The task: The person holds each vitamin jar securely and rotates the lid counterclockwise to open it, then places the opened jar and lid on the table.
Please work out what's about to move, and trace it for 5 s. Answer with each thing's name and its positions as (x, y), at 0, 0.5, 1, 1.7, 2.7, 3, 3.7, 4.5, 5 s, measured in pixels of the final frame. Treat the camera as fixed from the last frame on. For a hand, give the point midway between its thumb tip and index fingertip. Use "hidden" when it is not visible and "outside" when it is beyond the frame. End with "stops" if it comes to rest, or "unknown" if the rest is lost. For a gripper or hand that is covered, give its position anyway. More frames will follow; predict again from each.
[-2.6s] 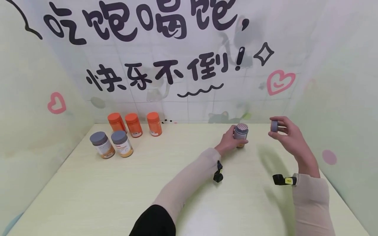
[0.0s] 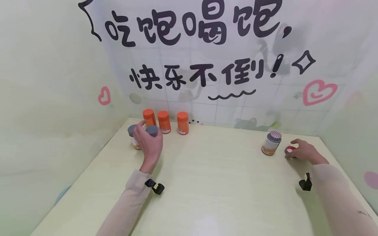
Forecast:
gray vitamin jar with white and orange label: (152, 139) (153, 139) (154, 138) (155, 139) (216, 161) (219, 163) (222, 168) stops
gray lid with red inside: (152, 130) (152, 131) (153, 131) (154, 130) (221, 152) (224, 157) (229, 162) stops
left hand: (147, 124) (149, 129) (150, 136) (153, 136) (214, 163) (216, 169) (219, 174) stops
right hand: (284, 150) (285, 136) (254, 135) (238, 144) (226, 150) (221, 152) (221, 163) stops

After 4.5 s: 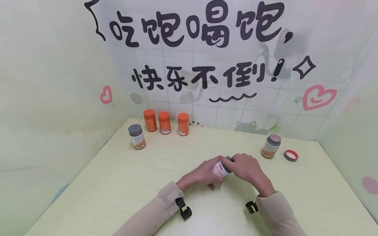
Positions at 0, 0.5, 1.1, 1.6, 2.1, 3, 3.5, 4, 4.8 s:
right hand: (221, 164) (221, 165) (221, 165) (220, 164) (220, 164) (220, 162) (217, 158) (220, 162) (219, 162)

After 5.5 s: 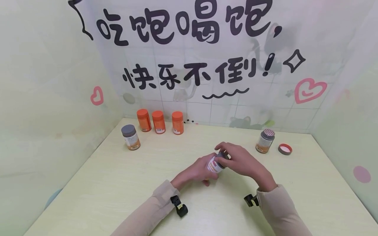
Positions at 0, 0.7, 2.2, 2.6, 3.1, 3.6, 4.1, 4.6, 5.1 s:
right hand: (210, 154) (214, 157) (212, 156) (215, 155) (219, 159) (215, 156) (217, 159) (218, 158) (220, 157)

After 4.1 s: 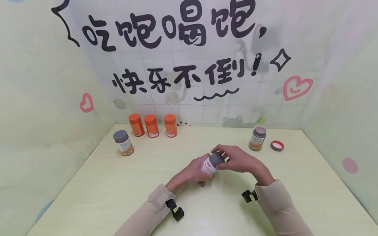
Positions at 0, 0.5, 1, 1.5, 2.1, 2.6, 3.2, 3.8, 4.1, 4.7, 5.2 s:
gray vitamin jar with white and orange label: (210, 165) (209, 165) (209, 165) (209, 164) (207, 145) (215, 136) (218, 138) stops
gray lid with red inside: (217, 159) (218, 157) (220, 156) (226, 151) (229, 151) (231, 150) (235, 147) (238, 144) (240, 141) (235, 138) (234, 141)
left hand: (209, 171) (208, 171) (208, 171) (208, 168) (204, 143) (212, 135) (214, 137) (215, 138) (211, 141) (191, 144) (176, 144)
right hand: (210, 160) (210, 159) (213, 158) (218, 154) (221, 153) (222, 152) (226, 148) (229, 143) (232, 139) (228, 135) (228, 137)

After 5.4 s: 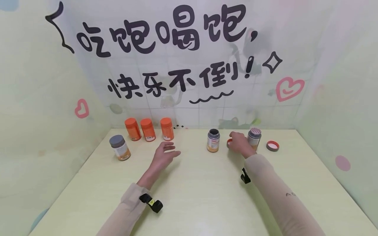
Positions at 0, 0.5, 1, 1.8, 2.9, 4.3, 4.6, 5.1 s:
gray vitamin jar with white and orange label: (120, 148) (120, 148) (120, 148) (120, 148) (120, 147) (153, 145) (163, 146) (184, 155)
gray jar lid: (117, 140) (117, 140) (117, 140) (116, 141) (117, 140) (153, 137) (163, 139) (186, 147)
left hand: (171, 147) (165, 142) (130, 128) (112, 138) (117, 143) (150, 142) (161, 145) (182, 156)
right hand: (224, 139) (224, 140) (223, 147) (212, 155) (209, 163) (208, 164) (208, 163) (206, 160)

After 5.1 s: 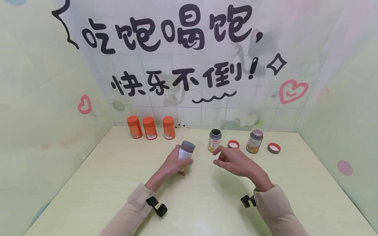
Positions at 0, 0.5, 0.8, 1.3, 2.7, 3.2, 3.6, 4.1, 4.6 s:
gray vitamin jar with white and orange label: (185, 154) (200, 164) (203, 167) (207, 171) stops
gray jar lid: (188, 146) (203, 157) (207, 160) (212, 164) stops
left hand: (184, 155) (199, 166) (203, 170) (206, 173) stops
right hand: (208, 160) (206, 156) (203, 158) (205, 166) (204, 164) (200, 161) (200, 162) (205, 166) (206, 167)

